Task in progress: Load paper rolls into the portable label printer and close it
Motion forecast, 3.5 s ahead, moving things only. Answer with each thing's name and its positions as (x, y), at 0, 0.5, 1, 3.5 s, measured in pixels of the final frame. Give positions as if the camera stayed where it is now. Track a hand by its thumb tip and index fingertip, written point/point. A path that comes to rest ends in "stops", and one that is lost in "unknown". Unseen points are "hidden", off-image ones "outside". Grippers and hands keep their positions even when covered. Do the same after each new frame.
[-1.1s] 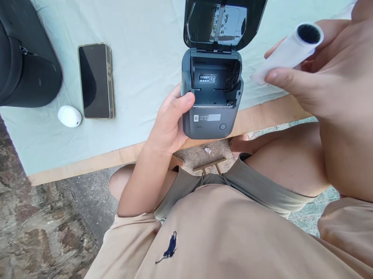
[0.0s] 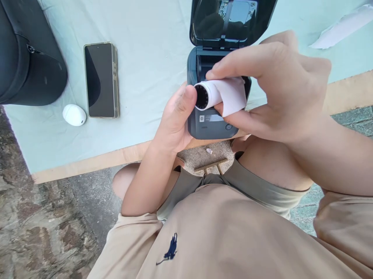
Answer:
thin white paper roll with wide black core: (220, 95) (227, 85) (216, 87) (216, 127)
left hand: (194, 74)/(219, 80) (198, 77)/(214, 81) (196, 79)/(212, 79) (174, 73)/(215, 77)
right hand: (230, 93)/(210, 81) (237, 92)/(225, 80) (227, 97)/(221, 94) (248, 89)/(224, 48)

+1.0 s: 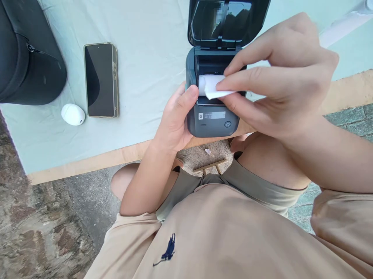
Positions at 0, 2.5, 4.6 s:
thin white paper roll with wide black core: (214, 86) (215, 125) (314, 47)
left hand: (195, 78)/(210, 79) (174, 72)/(214, 77) (186, 70)/(217, 79)
right hand: (225, 96)/(219, 93) (246, 87)/(222, 48) (327, 32)/(264, 57)

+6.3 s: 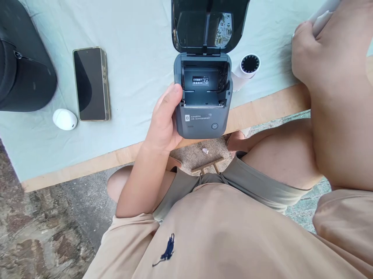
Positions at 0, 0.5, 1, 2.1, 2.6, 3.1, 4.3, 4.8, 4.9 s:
thick white paper roll with narrow core: hidden hidden (240, 58) (198, 93) (201, 99) (206, 101) (209, 127) (205, 123) (205, 123)
left hand: (173, 77)/(202, 78) (174, 71)/(202, 80) (177, 76)/(198, 82) (197, 95)/(190, 77) (198, 103)/(189, 76) (204, 111)/(192, 77) (176, 77)/(198, 76) (167, 73)/(190, 71) (167, 73)/(191, 73)

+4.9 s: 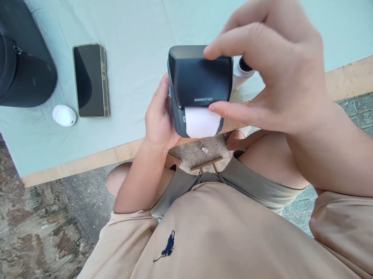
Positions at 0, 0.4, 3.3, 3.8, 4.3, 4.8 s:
thin white paper roll with wide black core: (242, 71) hidden hidden (203, 86) (209, 78) (195, 85)
thick white paper roll with narrow core: (202, 121) (203, 93) hidden (274, 26) stops
left hand: (164, 70)/(188, 71) (180, 77)/(190, 74) (182, 80)/(189, 75) (176, 78)/(184, 78) (184, 76)/(187, 75) (180, 77)/(185, 76)

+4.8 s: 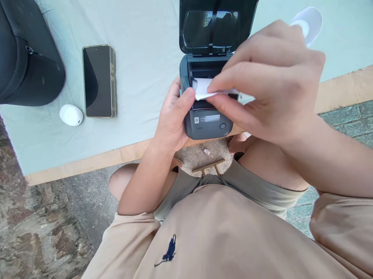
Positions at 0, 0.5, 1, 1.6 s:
thin white paper roll with wide black core: (207, 88) (206, 95) (211, 98) (211, 122)
left hand: (193, 79)/(197, 78) (209, 98)/(195, 77) (208, 112)/(196, 77) (198, 100)/(192, 75)
right hand: (213, 93)/(210, 92) (210, 104)/(211, 82) (247, 49)/(230, 14) (212, 100)/(203, 55)

